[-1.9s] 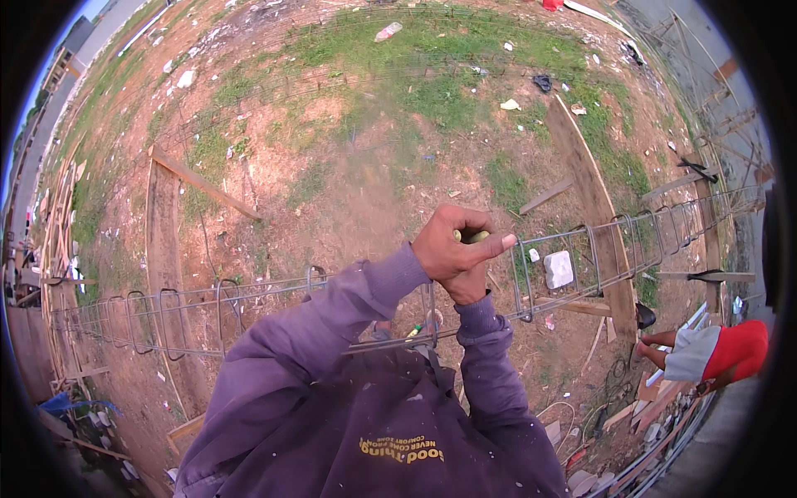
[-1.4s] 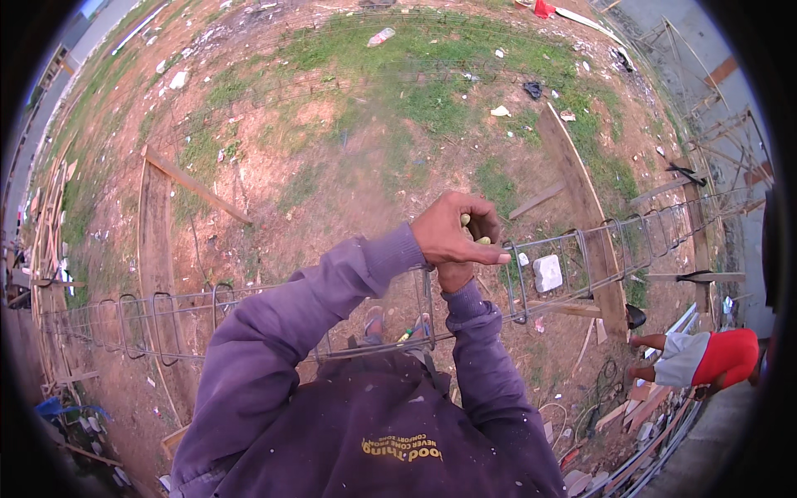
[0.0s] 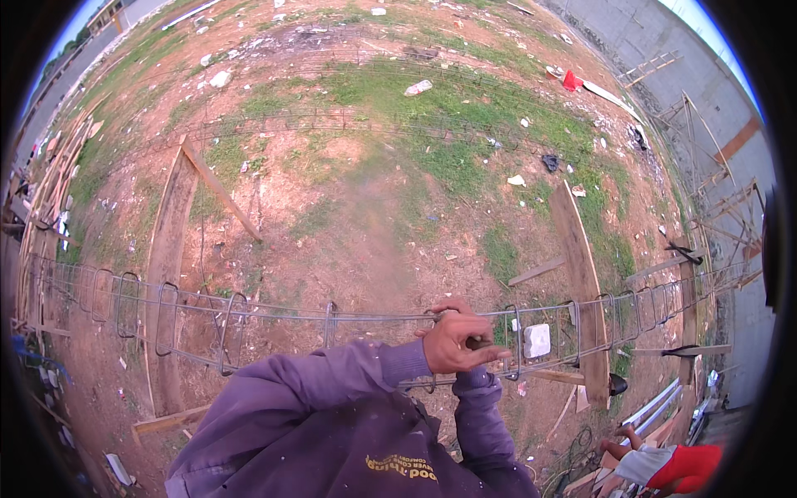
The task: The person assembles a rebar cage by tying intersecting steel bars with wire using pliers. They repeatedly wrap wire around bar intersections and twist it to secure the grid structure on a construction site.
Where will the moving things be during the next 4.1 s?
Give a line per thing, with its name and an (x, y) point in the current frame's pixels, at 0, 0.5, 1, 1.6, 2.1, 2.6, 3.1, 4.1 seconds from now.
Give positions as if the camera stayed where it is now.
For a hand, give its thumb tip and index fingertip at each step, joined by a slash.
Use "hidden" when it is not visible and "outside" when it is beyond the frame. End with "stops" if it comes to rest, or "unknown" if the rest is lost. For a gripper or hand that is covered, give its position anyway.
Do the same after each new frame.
pliers with yellow-green handles: (474, 342) (466, 277) (457, 276) (468, 278) (422, 300) (481, 354) (514, 384) (492, 389)
left hand: (503, 356)/(482, 345) (506, 260)/(490, 267) (504, 239)/(485, 248) (498, 271)/(490, 266) (348, 195)/(386, 190) (492, 372)/(505, 375) (490, 427)/(495, 405) (480, 371)/(472, 358)
right hand: (434, 344)/(438, 337) (431, 277)/(436, 272) (435, 267)/(449, 251) (434, 269)/(442, 257) (521, 290)/(510, 259) (531, 360)/(530, 350) (519, 374)/(519, 351) (484, 441)/(490, 432)

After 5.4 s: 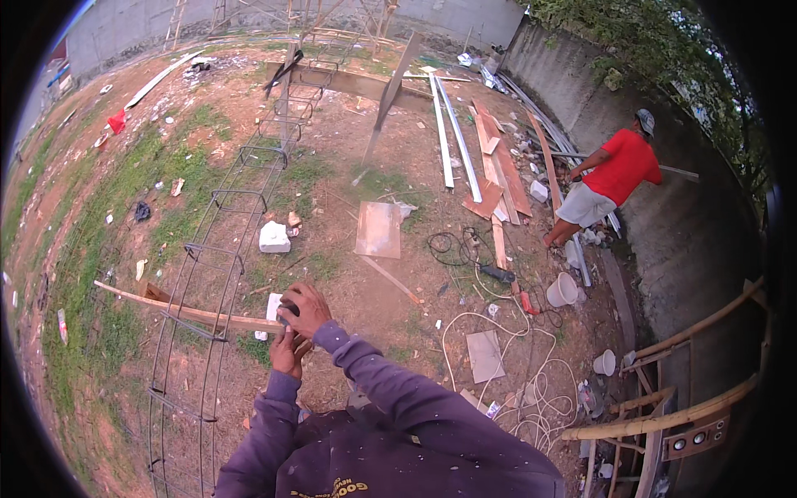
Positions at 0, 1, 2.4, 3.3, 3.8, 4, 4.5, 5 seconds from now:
piece of thin tie wire: hidden hidden hidden outside outside outside outside (171, 422)
left hand: (289, 326)/(294, 322) (295, 344)/(297, 339) (289, 491)/(290, 457) outside outside unknown
right hand: (283, 312)/(287, 299) (281, 315)/(288, 307) (374, 465)/(363, 462) outside outside outside outside (175, 419)/(180, 414)

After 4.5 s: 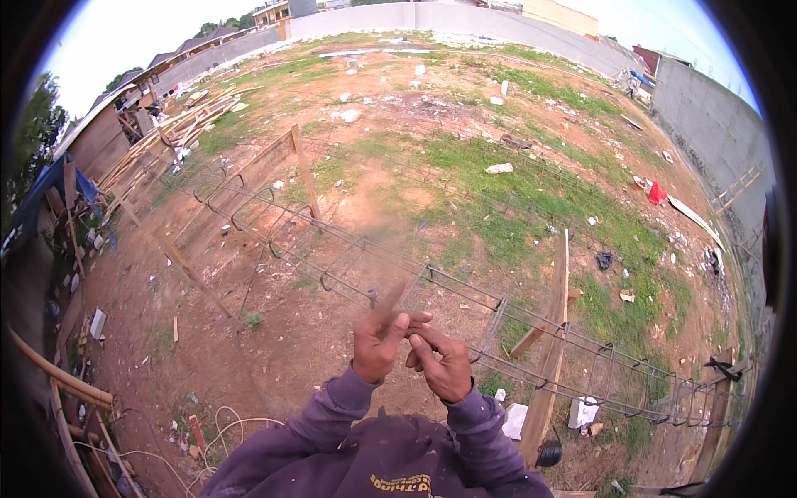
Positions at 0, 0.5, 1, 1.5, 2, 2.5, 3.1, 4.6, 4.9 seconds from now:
piece of thin tie wire: (410, 327) (486, 323) (488, 308) (504, 308) (498, 312) (493, 308) (496, 308) (523, 295) (521, 295)
left hand: (406, 318)/(400, 285) (481, 306)/(477, 307) (493, 307)/(482, 314) (507, 305)/(506, 305) (503, 307)/(501, 305) (501, 307)/(497, 306) (503, 307)/(500, 305) (513, 306)/(511, 305) (515, 305)/(512, 305)
right hand: (412, 340)/(404, 333) (491, 330)/(492, 335) (493, 308)/(497, 309) (502, 317)/(506, 321) (500, 323)/(499, 324) (496, 338)/(503, 320) (505, 328)/(508, 331) (412, 297)/(416, 277) (368, 305)/(375, 302)

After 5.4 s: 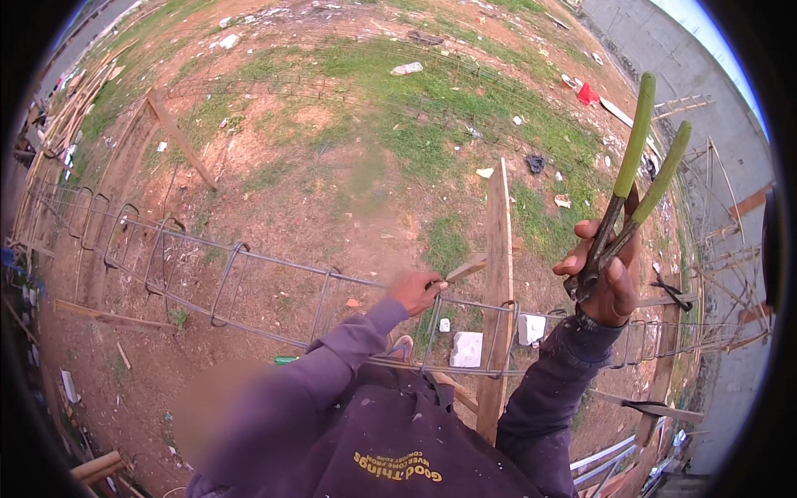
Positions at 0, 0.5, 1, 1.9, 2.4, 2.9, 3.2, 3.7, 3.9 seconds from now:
pliers with yellow-green handles: (625, 205) (502, 275) (473, 261) (465, 248) (478, 249) (493, 249) (487, 324) (475, 252) (488, 233)
piece of thin tie wire: (458, 273) (431, 287) (435, 282) hidden hidden hidden hidden hidden hidden
left hand: (444, 287)/(437, 284) (432, 273)/(431, 277) (435, 272)/(437, 262) (453, 224)/(453, 240) (524, 223)/(504, 209) (536, 251)/(515, 237) (524, 319)/(513, 297) (531, 243)/(517, 240) (528, 249)/(506, 219)
right hand: (616, 243)/(619, 186) (516, 271)/(525, 263) (480, 258)/(489, 242) (469, 240)/(463, 232) (442, 247)/(461, 236) (454, 247)/(461, 239) (444, 298)/(460, 281) (444, 259)/(444, 245) (448, 243)/(455, 234)

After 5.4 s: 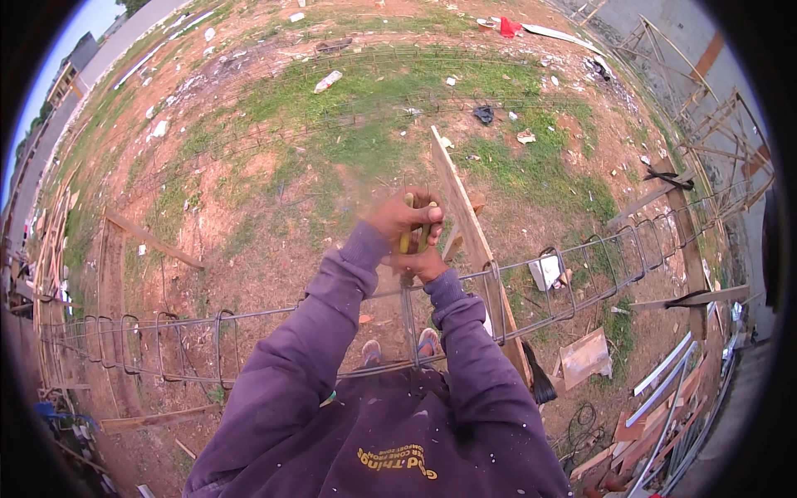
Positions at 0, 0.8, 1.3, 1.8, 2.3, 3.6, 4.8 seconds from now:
pliers with yellow-green handles: (413, 235) (439, 222) (361, 261) (346, 366) (446, 341) (391, 470) (169, 484)
left hand: (444, 213)/(438, 211) (447, 224)/(429, 219) (268, 209)/(300, 213) (225, 344)/(245, 347) (406, 203)/(422, 223) outside outside
right hand: (387, 257)/(391, 241) (404, 265)/(411, 241) (347, 273)/(344, 248) (349, 360)/(325, 357) (449, 355)/(439, 309) (381, 478)/(375, 479) (172, 497)/(177, 496)

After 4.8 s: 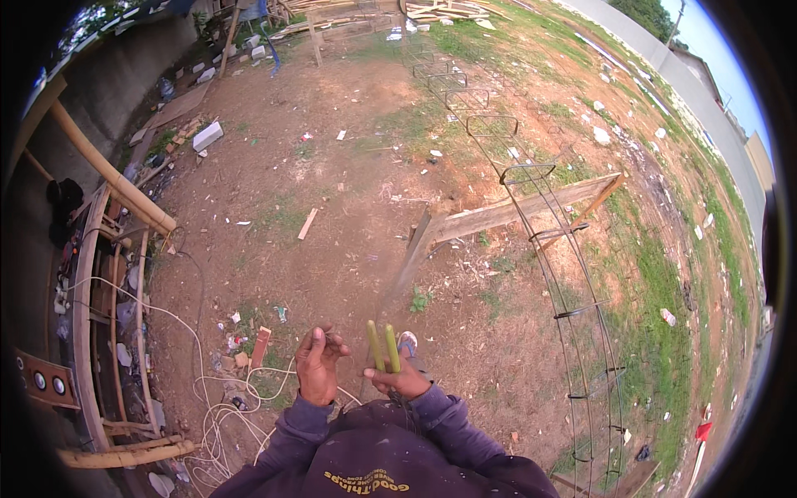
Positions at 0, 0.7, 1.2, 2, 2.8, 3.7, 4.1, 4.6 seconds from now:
pliers with yellow-green handles: (386, 361) (372, 183) (451, 206) (474, 212) stops
left hand: (314, 333)/(328, 331) (264, 137)/(281, 132) (307, 67)/(319, 71) (479, 75)/(487, 89) (452, 136)/(457, 139) (462, 125)/(457, 125) (464, 132)/(461, 134) (468, 140)/(461, 142)
right hand: (366, 373)/(366, 374) (363, 183)/(358, 187) (461, 197)/(469, 205) (478, 161)/(480, 165) (485, 140)/(484, 144) (435, 135)/(432, 140) (456, 182)/(448, 189) (485, 264)/(491, 283)

